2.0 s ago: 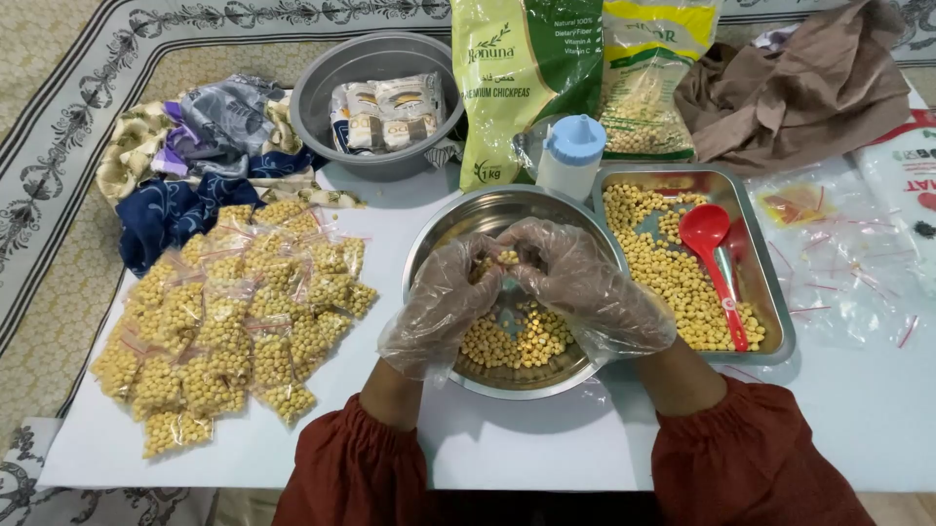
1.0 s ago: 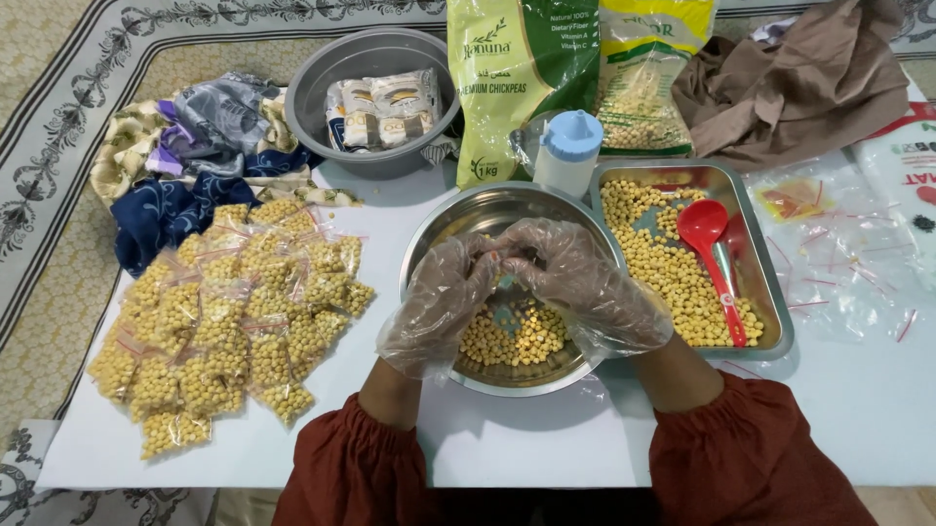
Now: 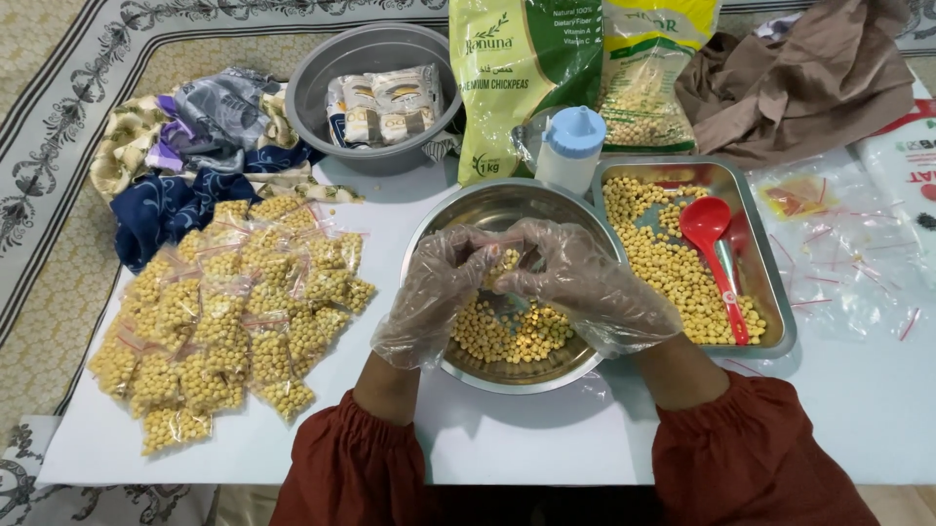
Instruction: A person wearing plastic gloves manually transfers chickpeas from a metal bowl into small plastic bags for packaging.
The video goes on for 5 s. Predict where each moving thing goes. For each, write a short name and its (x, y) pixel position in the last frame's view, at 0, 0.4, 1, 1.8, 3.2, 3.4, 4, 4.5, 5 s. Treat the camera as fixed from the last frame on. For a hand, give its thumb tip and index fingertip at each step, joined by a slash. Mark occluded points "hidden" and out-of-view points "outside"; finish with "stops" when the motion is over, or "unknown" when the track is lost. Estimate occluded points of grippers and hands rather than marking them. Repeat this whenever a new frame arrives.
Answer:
right hand: (475, 276)/(481, 254) (485, 272)/(486, 248) (495, 261)/(500, 242) (512, 234)/(511, 232) (509, 229)/(512, 218) (511, 232)/(516, 233) (514, 237)/(515, 234) (511, 243)/(513, 240) (511, 247)/(510, 240)

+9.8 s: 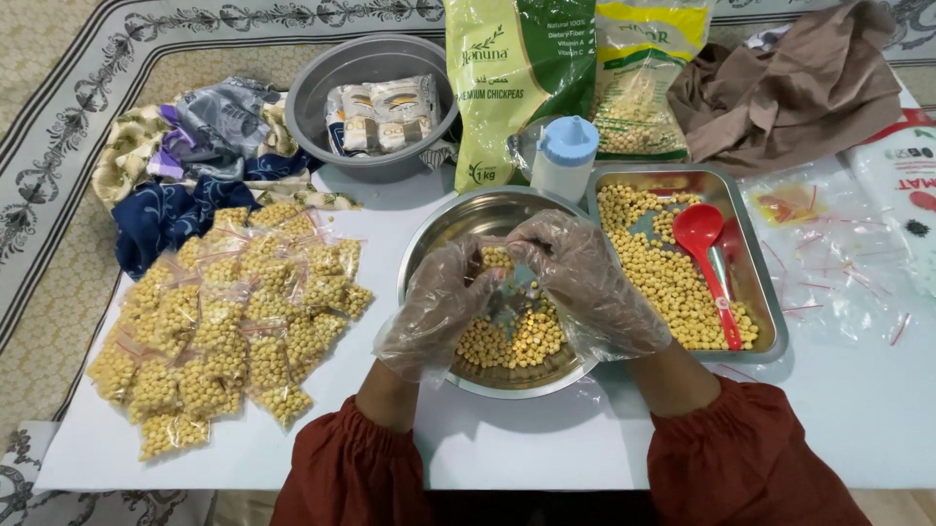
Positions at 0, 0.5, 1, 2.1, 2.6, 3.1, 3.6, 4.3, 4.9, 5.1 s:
left hand: (516, 265)/(511, 256) (514, 281)/(516, 264) (497, 257)/(503, 253) (496, 256)/(499, 258) (488, 253)/(500, 255) (489, 253)/(499, 253) (497, 258)/(509, 259) (492, 253)/(506, 254) (487, 246)/(493, 246) (489, 250)/(494, 248)

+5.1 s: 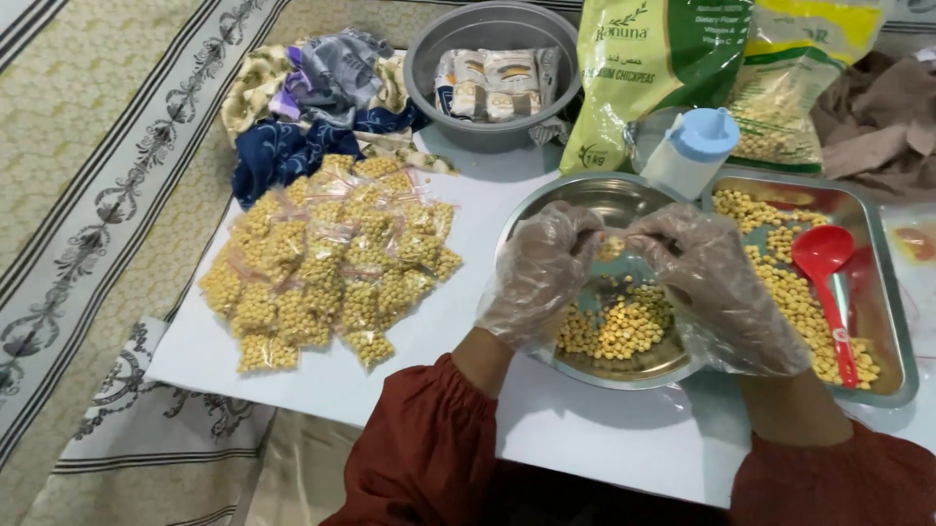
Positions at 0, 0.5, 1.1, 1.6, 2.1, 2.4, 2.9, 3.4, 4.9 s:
small zip bag filled with chickpeas: (611, 245) (505, 214) (312, 251) hidden hidden hidden hidden hidden hidden
clear zip bag with red seal: hidden hidden hidden hidden hidden hidden outside (906, 338) (620, 233)
left hand: (597, 233)/(603, 232) (477, 199)/(487, 199) (300, 251)/(304, 257) (478, 267)/(477, 255) (704, 323)/(716, 311) (864, 323)/(869, 321) outside (860, 330)/(853, 336) (607, 212)/(610, 206)
right hand: (632, 240)/(629, 236) (530, 191)/(527, 192) (307, 222)/(312, 229) (513, 245)/(517, 245) (745, 280)/(742, 271) outside outside (914, 361)/(918, 338) (641, 218)/(641, 199)

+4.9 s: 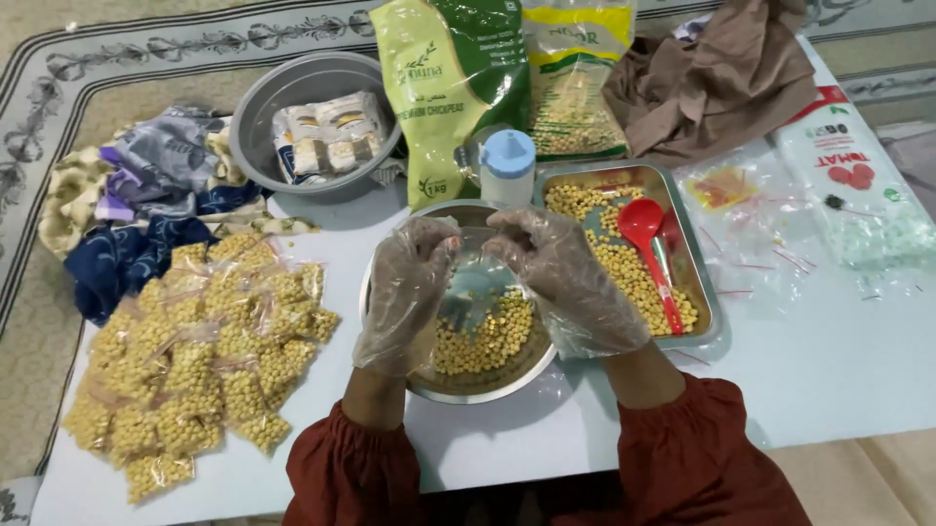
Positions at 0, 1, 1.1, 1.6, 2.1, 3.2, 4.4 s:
clear zip bag with red seal: (474, 260) (467, 268) (467, 268) (472, 270) (473, 269) (478, 271) (473, 280)
left hand: (460, 242)/(462, 235) (456, 259)/(463, 255) (454, 251)/(459, 249) (461, 256)/(464, 249) (466, 252)/(470, 249) (476, 256)/(471, 259) (456, 275)/(461, 257)
right hand: (483, 246)/(479, 228) (492, 248)/(477, 243) (490, 245)/(478, 238) (484, 248)/(477, 249) (482, 253)/(477, 253) (498, 246)/(494, 236) (479, 272)/(479, 227)

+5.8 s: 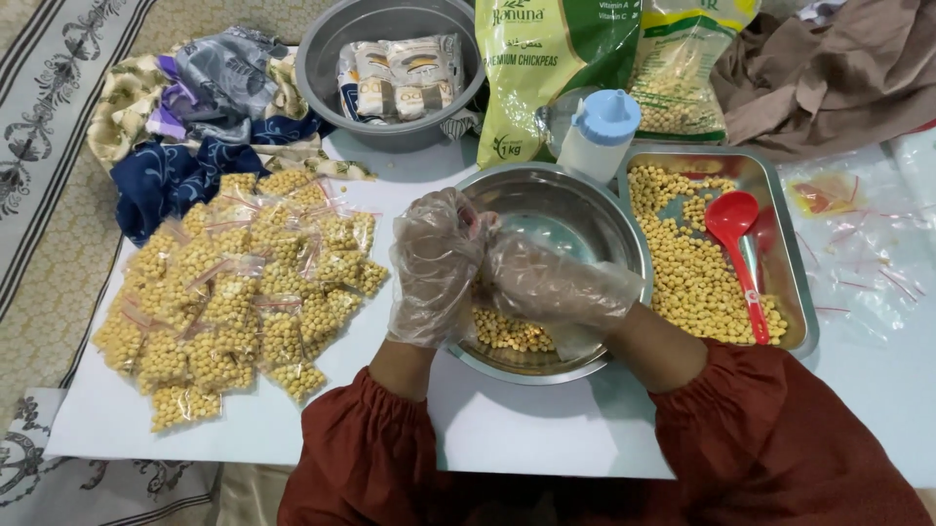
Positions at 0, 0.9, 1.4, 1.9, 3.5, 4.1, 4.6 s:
clear zip bag with red seal: (484, 234) (519, 248) (515, 261) (503, 263) (515, 271) (512, 264) (501, 265)
left hand: (491, 218)/(474, 226) (518, 280)/(506, 269) (545, 275)/(519, 267) (463, 262)/(474, 259) (532, 270)/(512, 265) (530, 283)/(518, 275) (515, 266)/(508, 267)
right hand: (536, 261)/(505, 252) (584, 307)/(560, 276) (534, 242)/(526, 243) (588, 297)/(560, 253) (571, 269)/(556, 253) (544, 254)/(538, 237) (588, 280)/(561, 254)

